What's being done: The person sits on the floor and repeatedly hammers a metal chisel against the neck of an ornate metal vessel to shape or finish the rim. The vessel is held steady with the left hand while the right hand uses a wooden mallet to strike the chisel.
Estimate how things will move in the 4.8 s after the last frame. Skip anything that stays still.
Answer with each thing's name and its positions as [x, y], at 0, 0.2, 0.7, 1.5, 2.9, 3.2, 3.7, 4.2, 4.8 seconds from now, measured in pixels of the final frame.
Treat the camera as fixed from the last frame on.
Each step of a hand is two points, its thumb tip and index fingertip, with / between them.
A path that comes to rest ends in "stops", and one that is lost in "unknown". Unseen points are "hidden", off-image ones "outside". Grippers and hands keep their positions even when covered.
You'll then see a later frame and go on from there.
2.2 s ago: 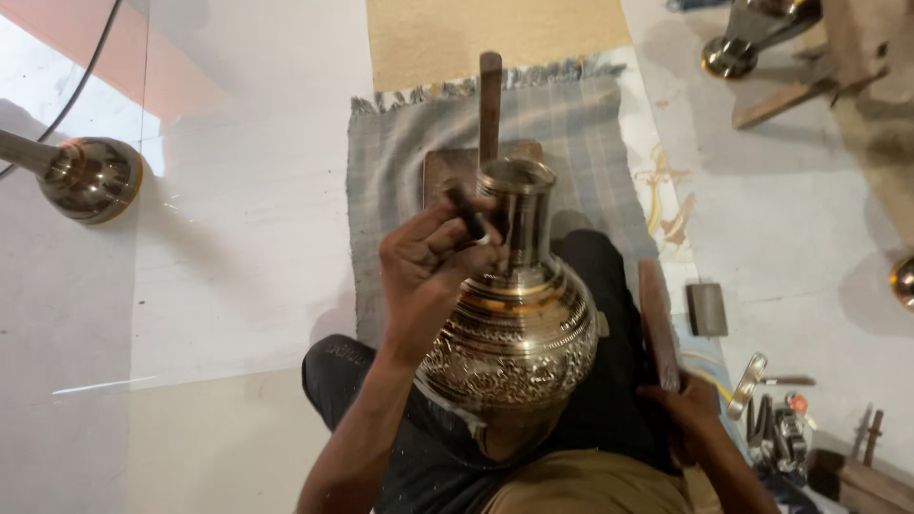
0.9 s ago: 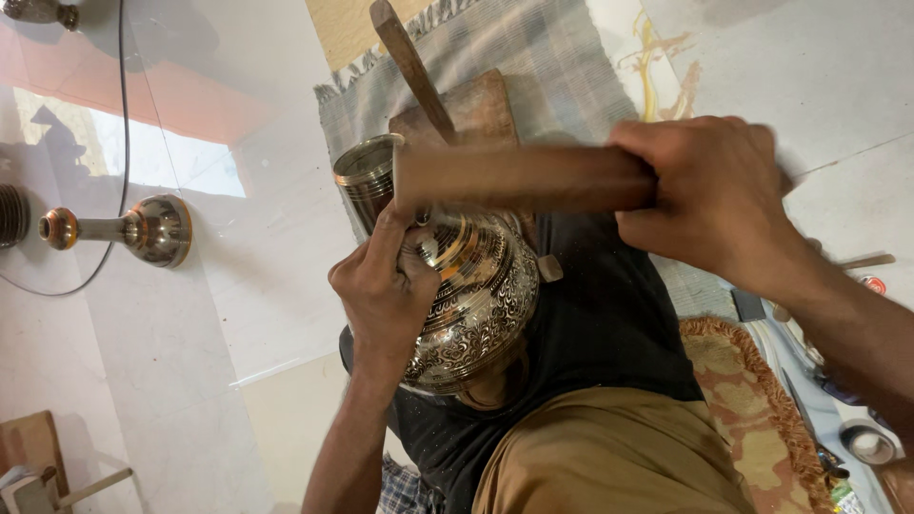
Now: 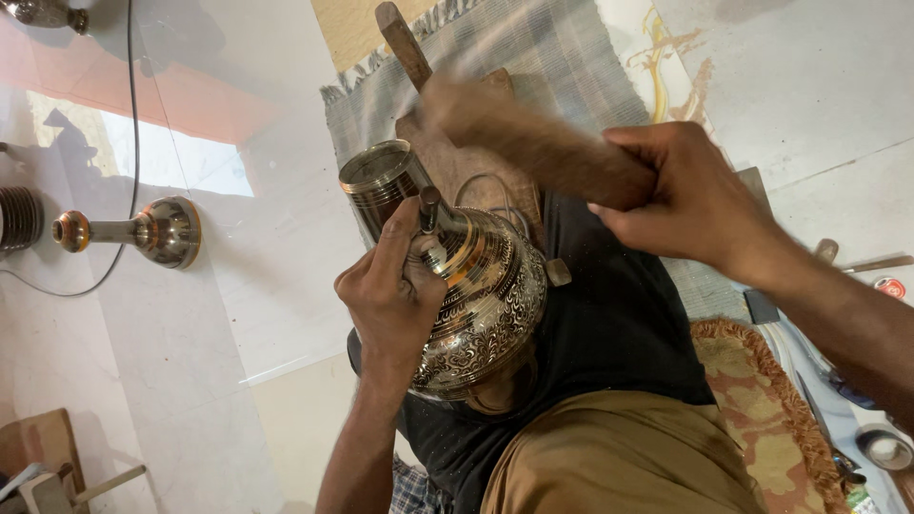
wooden mallet stick: [557, 151] [566, 138] [543, 174] [560, 176] [566, 181] [583, 132] [562, 184] [560, 189] [570, 187]
left hand: [407, 263]/[405, 200] [407, 260]/[407, 200] [408, 264]/[409, 200] [410, 267]/[416, 197] [402, 251]/[413, 198] [407, 257]/[415, 200] [403, 252]/[416, 201] [408, 254]/[420, 201] [412, 255]/[425, 202]
right hand: [613, 216]/[616, 197] [613, 215]/[619, 196] [608, 217]/[615, 199] [625, 228]/[633, 206] [624, 200]/[628, 181] [621, 216]/[624, 167] [617, 230]/[614, 191] [611, 234]/[620, 196] [624, 243]/[625, 200]

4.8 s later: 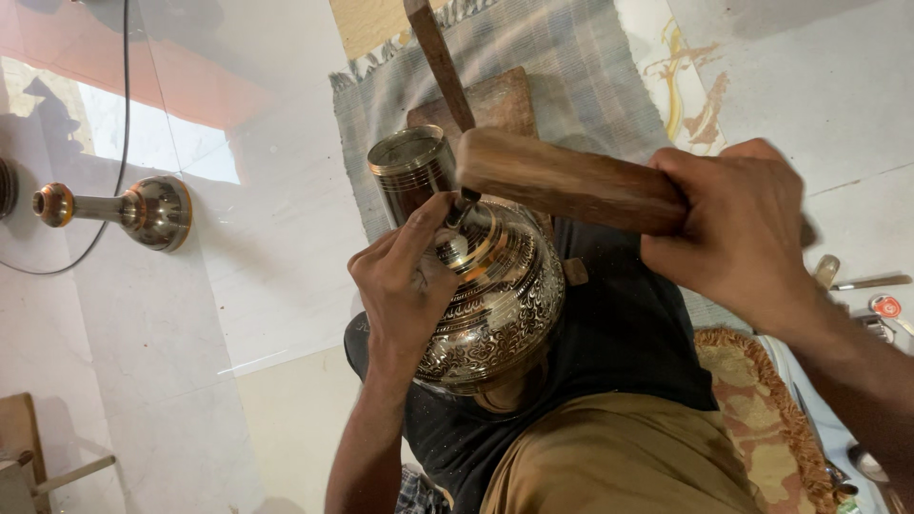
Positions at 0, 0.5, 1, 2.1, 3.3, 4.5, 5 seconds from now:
ornate engraved metal vase: [476, 280] [477, 285] [478, 286] [477, 301] [473, 302] [480, 303] [475, 284]
small metal chisel: [460, 208] [469, 203] [450, 216] [464, 213] [479, 210] [461, 203] [468, 190]
wooden mallet stick: [591, 187] [638, 154] [600, 193] [564, 122] [564, 152] [663, 302] [595, 151]
left hand: [427, 247]/[446, 193] [423, 243]/[451, 193] [416, 243]/[433, 198] [427, 246]/[443, 205] [429, 243]/[458, 199] [448, 219]/[447, 189] [432, 217]/[449, 186]
right hand: [642, 245]/[646, 203] [629, 231]/[640, 214] [640, 248]/[643, 226] [608, 227]/[618, 193] [597, 243]/[601, 195] [632, 378]/[644, 357] [645, 301]/[655, 244]

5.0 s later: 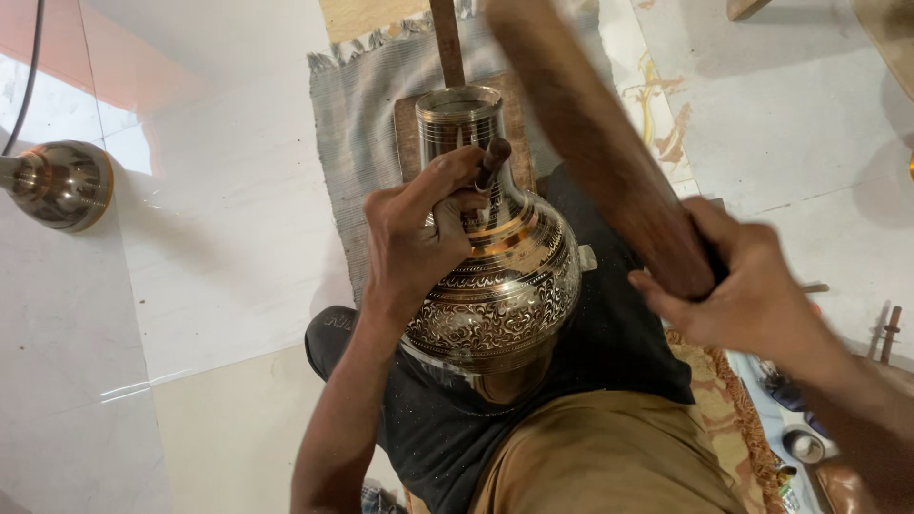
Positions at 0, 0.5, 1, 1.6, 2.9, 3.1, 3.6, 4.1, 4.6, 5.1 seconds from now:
ornate engraved metal vase: [486, 260] [483, 265] [483, 269] [483, 267] [485, 267] [487, 271] [485, 275] stops
small metal chisel: [490, 166] [489, 165] [492, 167] [492, 169] [469, 161] [481, 169] [476, 174] [477, 181] [490, 171] [492, 175]
wooden mallet stick: [607, 146] [537, 113] [532, 83] [552, 68] [523, 105] [523, 110] [470, 102] [489, 126] [527, 68] [513, 116]
left hand: [445, 191]/[476, 158] [443, 194]/[472, 154] [445, 199]/[474, 155] [443, 202]/[475, 158] [441, 177]/[459, 151] [444, 185]/[470, 162] [442, 186]/[468, 158] [439, 194]/[469, 166] [446, 192]/[475, 165] [447, 188]/[481, 170]
right hand: [641, 285]/[653, 235] [651, 209]/[654, 158] [641, 215]/[647, 159] [651, 219]/[660, 167] [635, 219]/[636, 181] [610, 223]/[604, 159] [624, 208]/[604, 154] [625, 211]/[623, 158] [629, 207]/[638, 158] [634, 218]/[635, 167]

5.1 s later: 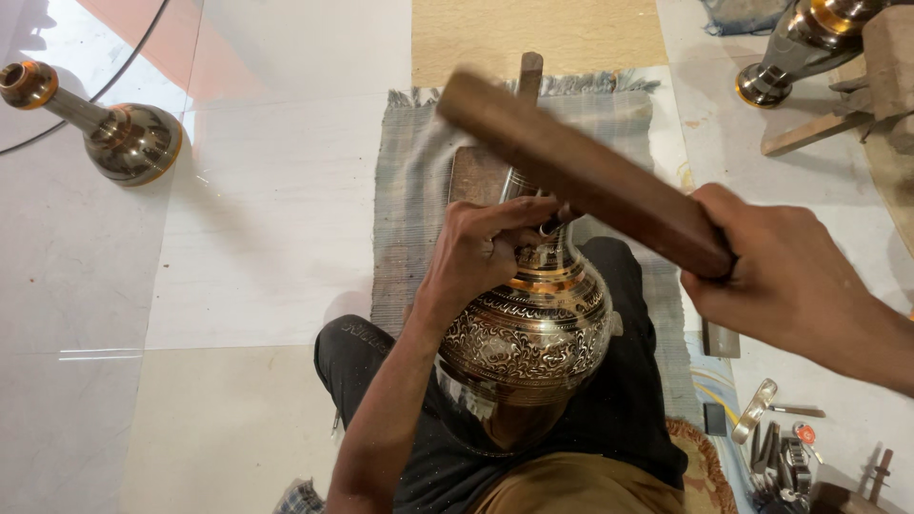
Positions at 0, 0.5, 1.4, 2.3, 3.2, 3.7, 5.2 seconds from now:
small metal chisel: [558, 218] [563, 212] [548, 210] [562, 197] [556, 205] [568, 197] [557, 196]
wooden mallet stick: [591, 174] [655, 119] [717, 243] [635, 120] [610, 116] stops
left hand: [512, 221]/[552, 211] [517, 217]/[554, 199] [515, 216]/[547, 193] [534, 211]/[548, 182] [527, 208]/[547, 183] [526, 197]/[550, 187] [533, 202]/[546, 180]
right hand: [679, 282]/[689, 239] [674, 257]/[699, 233] [663, 362]/[680, 317] [698, 259]/[716, 202] [693, 268]/[708, 204] [713, 259]/[730, 196] [719, 242]/[737, 197]

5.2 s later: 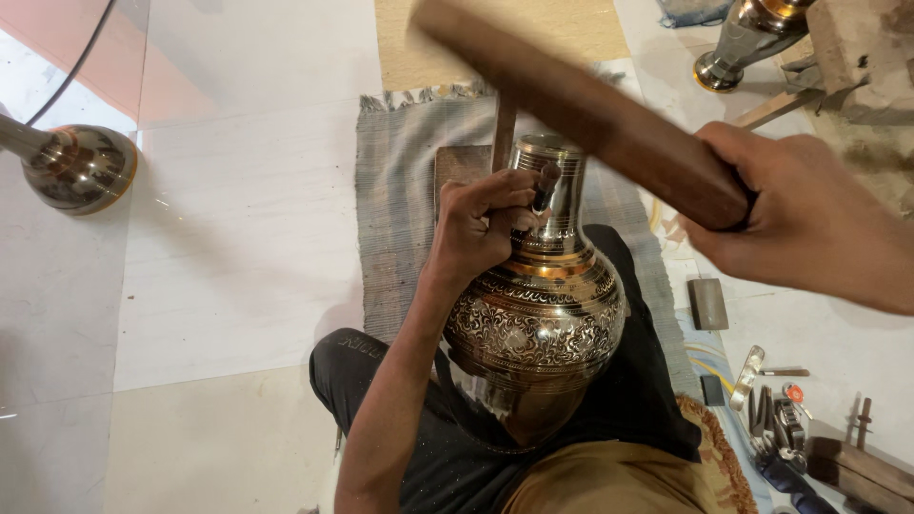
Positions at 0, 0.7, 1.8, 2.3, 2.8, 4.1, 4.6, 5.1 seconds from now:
wooden mallet stick: [588, 114] [567, 149] [569, 149] [583, 127] [592, 119] [540, 142] [534, 99] [546, 147]
left hand: [519, 197]/[534, 174] [524, 200]/[534, 177] [510, 193]/[535, 176] [517, 191]/[541, 175] [514, 189]/[530, 169] [510, 194]/[524, 190] [516, 201]/[529, 189] [506, 198]/[523, 200]
right hand: [696, 222]/[709, 181] [703, 244]/[693, 199] [706, 237]/[703, 188] [697, 231]/[697, 180] [675, 235]/[684, 193] [684, 211]/[676, 169] [645, 200]/[652, 158] [681, 219]/[676, 174]

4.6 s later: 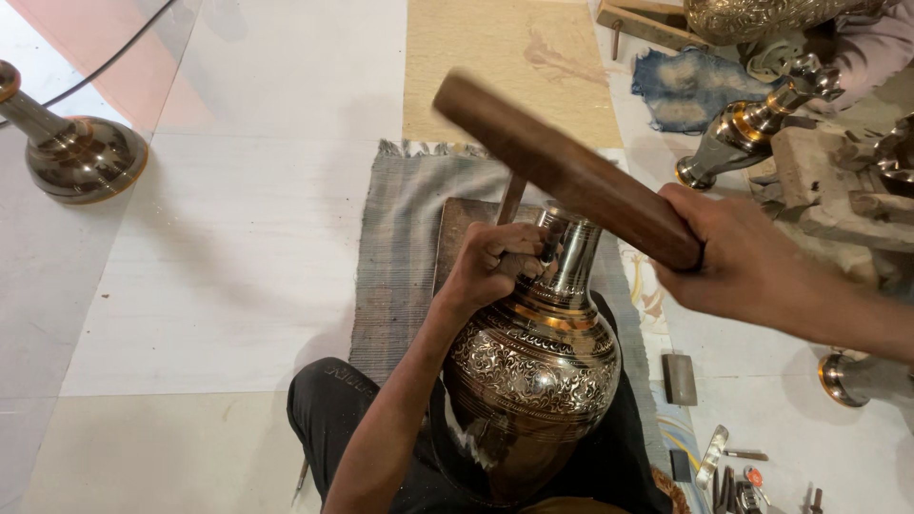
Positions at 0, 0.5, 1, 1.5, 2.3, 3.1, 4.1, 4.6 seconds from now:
wooden mallet stick: [571, 171] [570, 213] [576, 204] [623, 134] [579, 166] [563, 170] [564, 211] [598, 141]
left hand: [531, 256]/[545, 247] [521, 252]/[537, 256] [532, 248]/[545, 245] [538, 250]/[549, 249] [526, 248]/[548, 244] [526, 246]/[547, 225] [534, 245]/[545, 249] [523, 244]/[543, 245]
right hand: [658, 271]/[665, 237] [681, 293]/[680, 255] [678, 288]/[680, 243] [666, 254]/[676, 218] [655, 263]/[659, 213] [652, 262]/[660, 219] [692, 271]/[685, 236] [653, 251]/[681, 225]

